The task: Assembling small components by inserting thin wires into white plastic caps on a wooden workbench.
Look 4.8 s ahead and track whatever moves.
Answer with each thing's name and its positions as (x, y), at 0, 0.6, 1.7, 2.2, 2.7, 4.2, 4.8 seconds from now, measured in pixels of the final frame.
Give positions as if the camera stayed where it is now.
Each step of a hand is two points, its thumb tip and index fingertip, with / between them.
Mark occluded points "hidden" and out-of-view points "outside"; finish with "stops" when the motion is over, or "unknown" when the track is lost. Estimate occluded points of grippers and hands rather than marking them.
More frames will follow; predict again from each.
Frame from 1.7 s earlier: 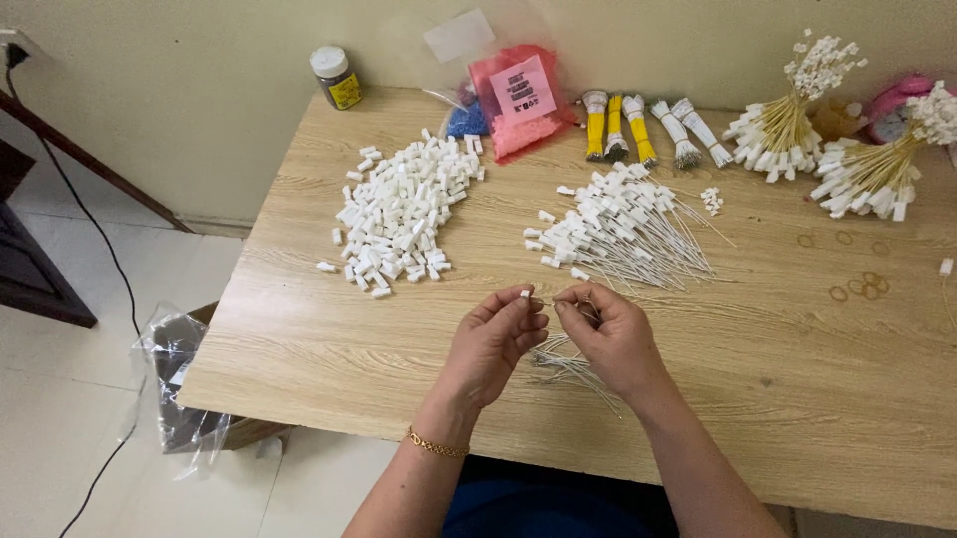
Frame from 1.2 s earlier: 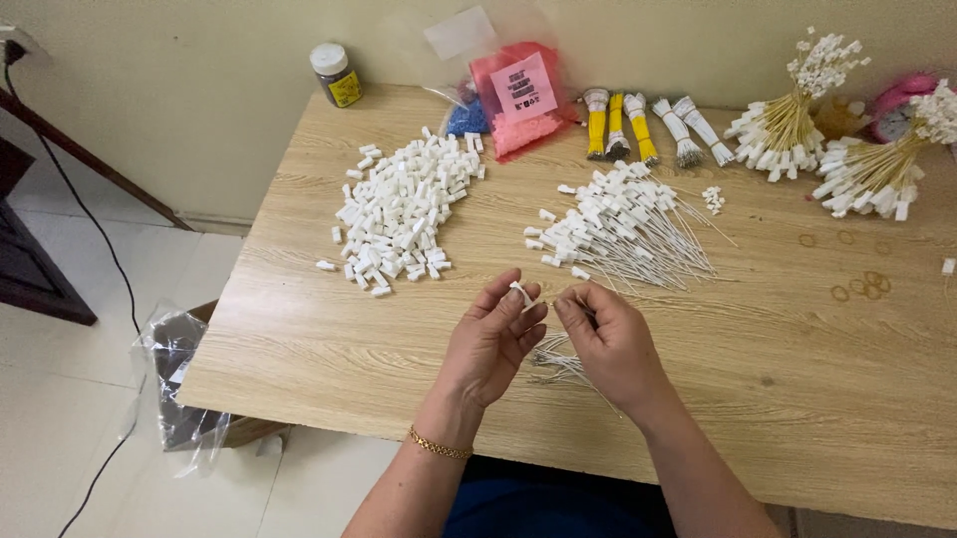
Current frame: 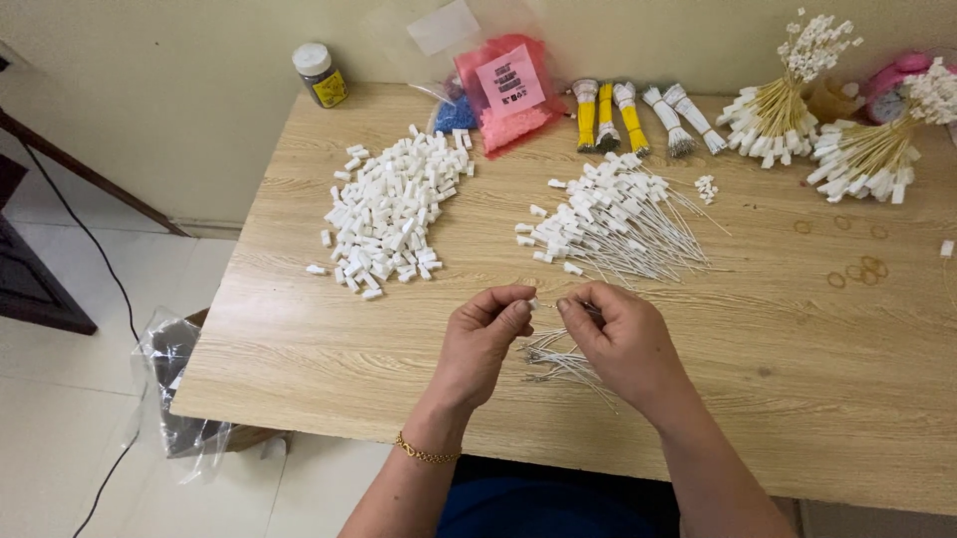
white plastic cap: (531, 303) (533, 305) (531, 309) (535, 309) (535, 311) (559, 269) (564, 269)
thin white wire: (565, 305) (564, 306) (559, 311) (561, 311) (561, 314) (588, 281) hidden
left hand: (529, 303)/(531, 290) (525, 306)/(526, 296) (519, 301)/(526, 297) (522, 299)/(530, 297) (525, 302)/(531, 298) (435, 278)/(416, 261) (423, 286)/(420, 275)
right hand: (565, 306)/(564, 315) (565, 309)/(563, 317) (555, 311)/(553, 315) (556, 314)/(555, 315) (563, 318)/(561, 313) (585, 269)/(579, 263) (549, 302)/(547, 299)

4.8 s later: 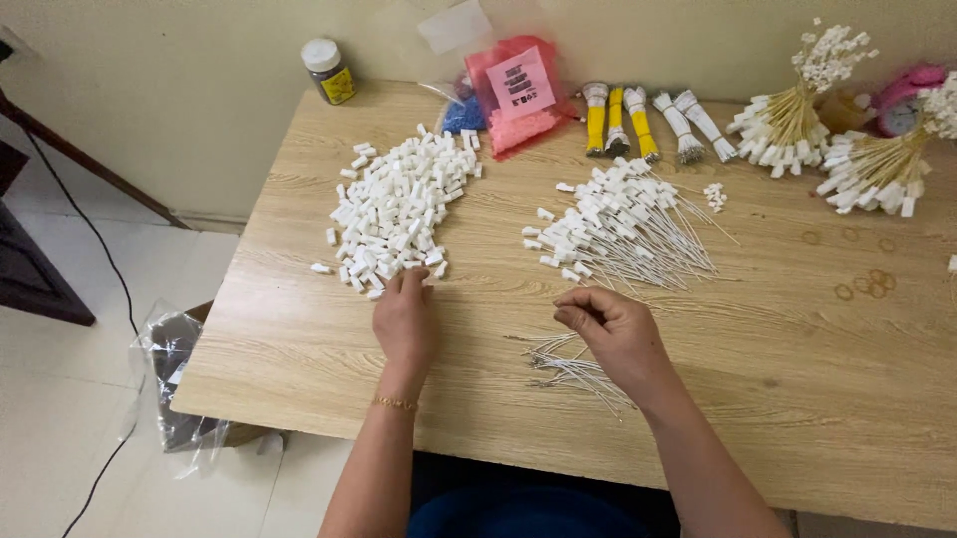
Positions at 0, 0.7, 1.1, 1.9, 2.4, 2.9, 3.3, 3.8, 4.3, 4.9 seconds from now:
thin white wire: (565, 308) (563, 318) (569, 323) (562, 325) (566, 321) (563, 321) (562, 317) (561, 307) (555, 290) hidden
left hand: (429, 288)/(426, 276) (539, 322)/(536, 303) (549, 330)/(537, 297) (550, 330)/(547, 309) (550, 326)/(544, 301) (548, 326)/(545, 302) (550, 324)/(546, 300) (550, 316)/(549, 295) (545, 299)/(537, 282) (479, 295)/(476, 269)
right hand: (559, 309)/(556, 305) (562, 324)/(558, 324) (571, 328)/(569, 330) (565, 329)/(565, 327) (569, 326)/(568, 322) (567, 323)/(573, 330) (564, 317)/(573, 324) (556, 305)/(565, 312) (554, 291)/(558, 296) (549, 311)/(555, 306)

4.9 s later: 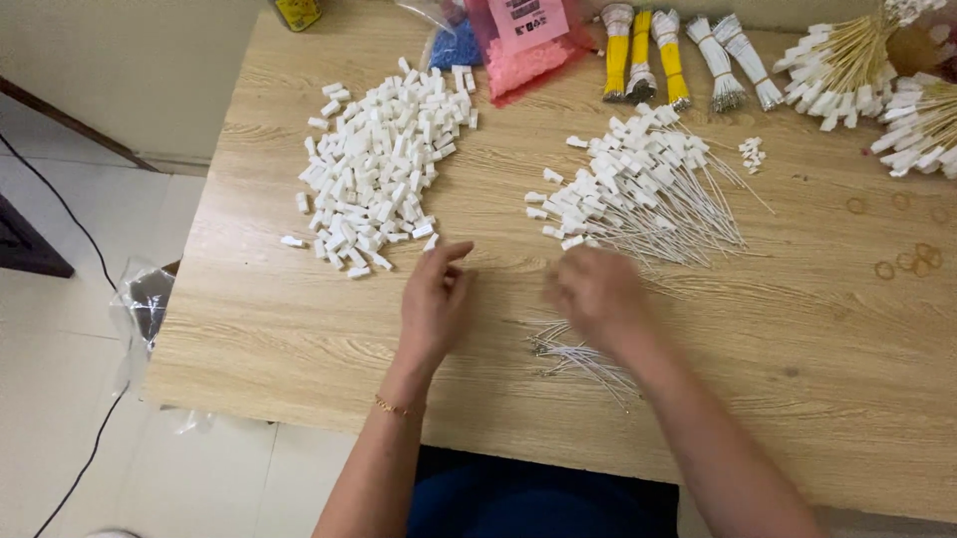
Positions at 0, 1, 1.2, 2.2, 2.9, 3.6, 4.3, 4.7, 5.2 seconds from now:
bunch of thin white wires: (583, 362) (562, 367) (562, 357) (563, 379) (550, 377) stops
thin white wire: hidden hidden hidden (582, 341) (649, 268) (626, 300) (595, 345) (594, 337) (578, 328)
left hand: (473, 275)/(469, 247) (545, 384)/(537, 339) (554, 368)/(551, 329) (526, 363)/(522, 358) (434, 243)/(429, 235) (505, 302)/(510, 285) (535, 320)/(539, 300) stops
right hand: (551, 292)/(558, 286) (576, 361)/(583, 350) (569, 355)/(580, 349) (602, 334)/(611, 323) (654, 277)/(657, 271) (618, 283)/(616, 277) (585, 346)/(590, 350) (586, 338)/(579, 336) (573, 332)/(573, 335)

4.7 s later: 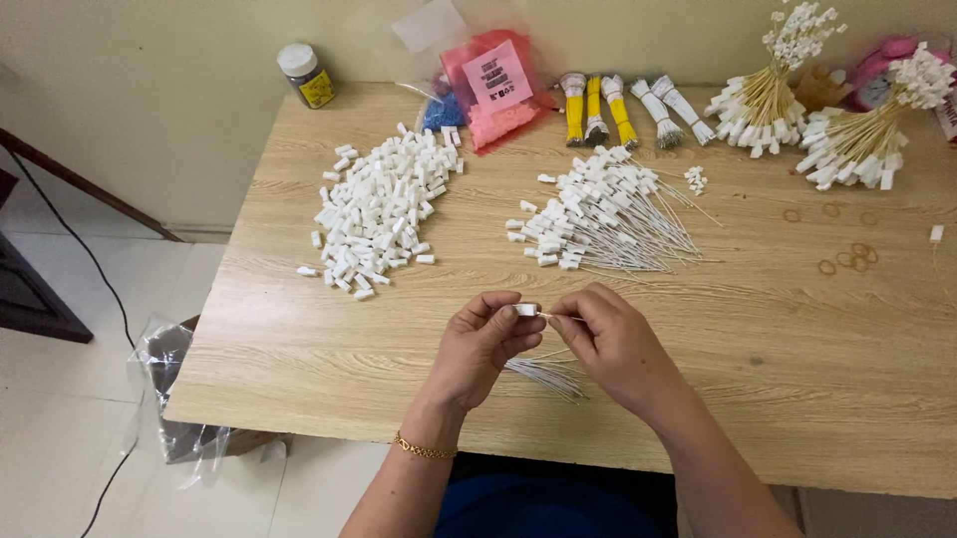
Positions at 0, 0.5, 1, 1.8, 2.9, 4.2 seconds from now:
bunch of thin white wires: (541, 375) (541, 375) (541, 375) (501, 357) (510, 328) (567, 300)
white plastic cap: (525, 309) (528, 311) (531, 280) hidden hidden hidden
thin white wire: (562, 317) (550, 314) (554, 282) hidden hidden hidden
left hand: (512, 310)/(518, 299) (516, 312)/(520, 301) (504, 304)/(501, 284) (446, 327)/(444, 309) (456, 323)/(455, 307) (486, 288)/(488, 278)
right hand: (555, 318)/(550, 317) (546, 317)/(547, 320) (551, 293)/(556, 293) (511, 371)/(518, 362) (513, 353)/(522, 353) (541, 306)/(545, 313)

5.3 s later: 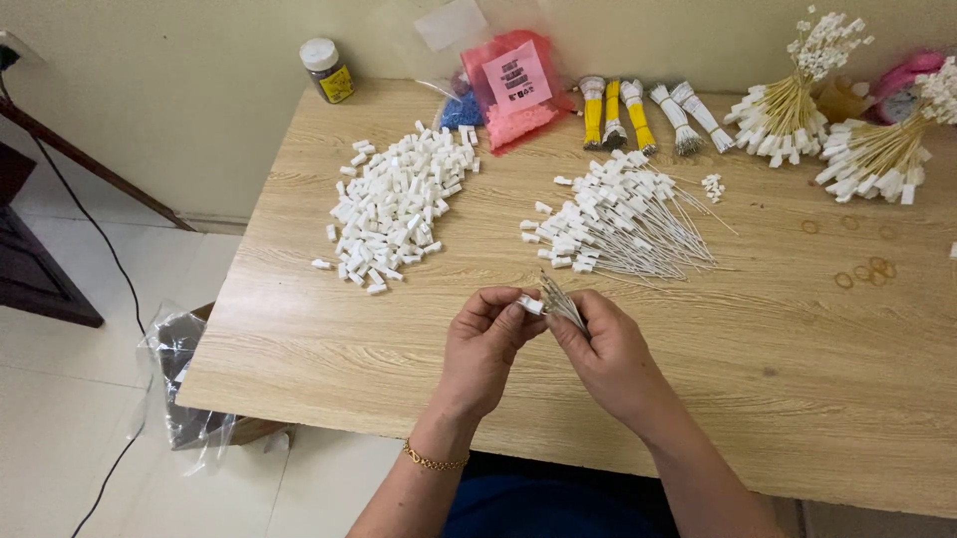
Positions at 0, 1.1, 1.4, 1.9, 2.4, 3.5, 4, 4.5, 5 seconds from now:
bunch of thin white wires: (568, 309) (681, 244) (604, 267) (586, 293) (568, 312) (585, 303) (583, 303) (576, 305) (575, 304)
white plastic cap: (529, 305) (536, 269) stops
white plastic cap: hidden hidden hidden hidden hidden (545, 309) (533, 299) stops
thin white wire: (556, 314) (576, 254) stops
left hand: (517, 305)/(517, 295) (498, 260)/(498, 243) (438, 250)/(439, 251) (498, 291)/(496, 276) (538, 308)/(539, 305) (540, 311)/(542, 300) (533, 309)/(536, 283) (523, 296)/(520, 285) (536, 300)/(529, 284)
right hand: (552, 312)/(552, 315) (669, 238)/(666, 256) (590, 272)/(591, 283) (569, 294)/(572, 309) (554, 319)/(553, 323) (559, 304)/(559, 309) (559, 307)/(562, 311) (555, 317)/(564, 318) (558, 315)/(568, 317)

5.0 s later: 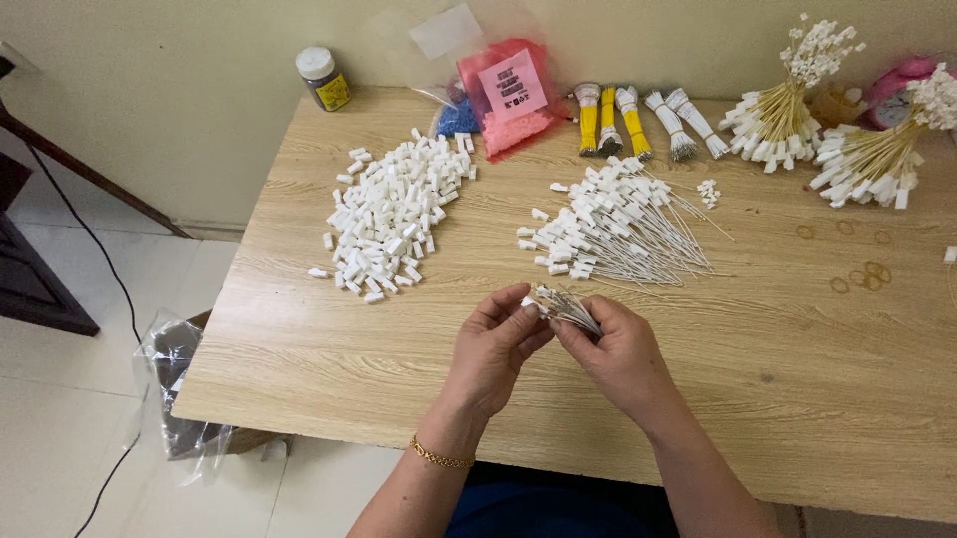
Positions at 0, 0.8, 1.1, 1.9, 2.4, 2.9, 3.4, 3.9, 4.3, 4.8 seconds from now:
bunch of thin white wires: (574, 312) (571, 301) (571, 299) (578, 295) (682, 242) (615, 272) (579, 298) (589, 304) (571, 315) (592, 299)
white plastic cap: (529, 302) (534, 303) (538, 303) (550, 298) (542, 290) (542, 290) hidden hidden hidden hidden
white plastic cap: hidden hidden hidden hidden hidden hidden hidden (545, 293) (534, 310) (546, 303)
thin white wire: hidden hidden (556, 305) (558, 289) (577, 280) (577, 280) hidden hidden hidden hidden
left hand: (535, 308)/(528, 291) (537, 306)/(531, 290) (542, 306)/(535, 290) (560, 302)/(552, 291) (475, 269)/(477, 240) (407, 258)/(408, 244) (543, 298)/(538, 285) (546, 301)/(550, 297) (524, 289)/(525, 278) (544, 305)/(546, 289)
right hand: (557, 324)/(568, 325) (561, 307)/(565, 315) (563, 308)/(563, 316) (563, 304)/(574, 315) (671, 241)/(666, 248) (599, 272)/(598, 280) (564, 297)/(561, 306) (564, 306)/(566, 310) (555, 326)/(557, 330) (573, 302)/(575, 306)

